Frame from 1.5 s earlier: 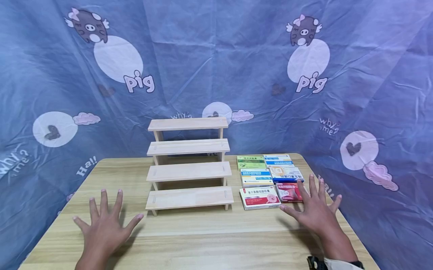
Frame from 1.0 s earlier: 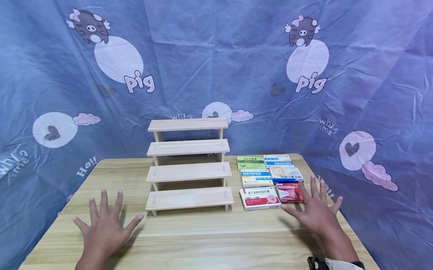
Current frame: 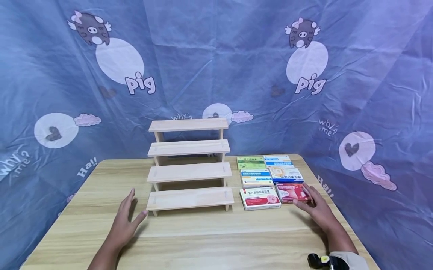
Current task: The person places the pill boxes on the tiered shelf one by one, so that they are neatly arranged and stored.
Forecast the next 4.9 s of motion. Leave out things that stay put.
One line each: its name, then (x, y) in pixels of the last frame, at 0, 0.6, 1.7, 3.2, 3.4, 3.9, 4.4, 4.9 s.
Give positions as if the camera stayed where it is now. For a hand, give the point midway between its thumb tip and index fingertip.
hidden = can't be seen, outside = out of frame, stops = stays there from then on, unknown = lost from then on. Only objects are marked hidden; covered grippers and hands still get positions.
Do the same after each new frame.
red pill box: (292, 193) (293, 193) (291, 194) (295, 189) (297, 187) (301, 181) (300, 178) (292, 176)
left hand: (142, 201) (142, 196) (153, 190) stops
right hand: (306, 193) (305, 195) (305, 195) (310, 193) (311, 191) (314, 185) (313, 184) (306, 183)

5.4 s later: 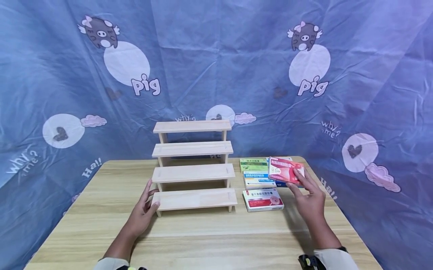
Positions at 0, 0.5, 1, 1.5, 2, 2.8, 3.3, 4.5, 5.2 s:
red pill box: (286, 171) (271, 162) (258, 154) (243, 143) (222, 137) (197, 119) (187, 121) (177, 123) (177, 124)
right hand: (298, 177) (283, 168) (269, 160) (253, 148) (231, 141) (205, 121) (195, 122) (184, 123) (187, 121)

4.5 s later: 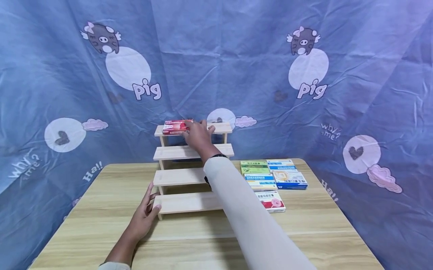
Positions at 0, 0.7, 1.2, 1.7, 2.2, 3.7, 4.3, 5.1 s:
right hand: (185, 126) (188, 125) (199, 129) (220, 128) (246, 139) (287, 169) (297, 172) (301, 177)

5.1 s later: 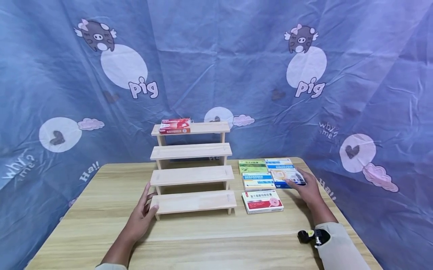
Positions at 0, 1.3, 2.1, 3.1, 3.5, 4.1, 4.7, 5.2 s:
dark blue, white and orange pill box: (288, 178) (288, 178) (289, 178) (289, 179) (289, 178) (289, 175) (283, 169) (278, 166)
right hand: (299, 175) (299, 180) (300, 180) (301, 180) (302, 180) (303, 177) (294, 171) (289, 168)

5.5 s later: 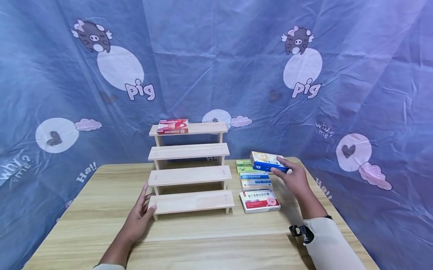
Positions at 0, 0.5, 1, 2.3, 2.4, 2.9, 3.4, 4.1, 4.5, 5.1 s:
dark blue, white and orange pill box: (269, 162) (263, 153) (259, 143) (235, 119) (233, 118) (222, 118) (210, 123) (206, 125) stops
right hand: (281, 163) (275, 153) (271, 142) (245, 119) (242, 118) (230, 119) (217, 122) (213, 124) (216, 122) (218, 122)

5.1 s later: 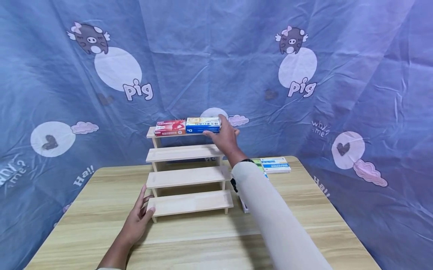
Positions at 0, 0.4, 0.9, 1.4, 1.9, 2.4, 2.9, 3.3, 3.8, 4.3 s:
right hand: (215, 122) (221, 123) (230, 127) (246, 134) (260, 144) (275, 153) (281, 162) (283, 165) stops

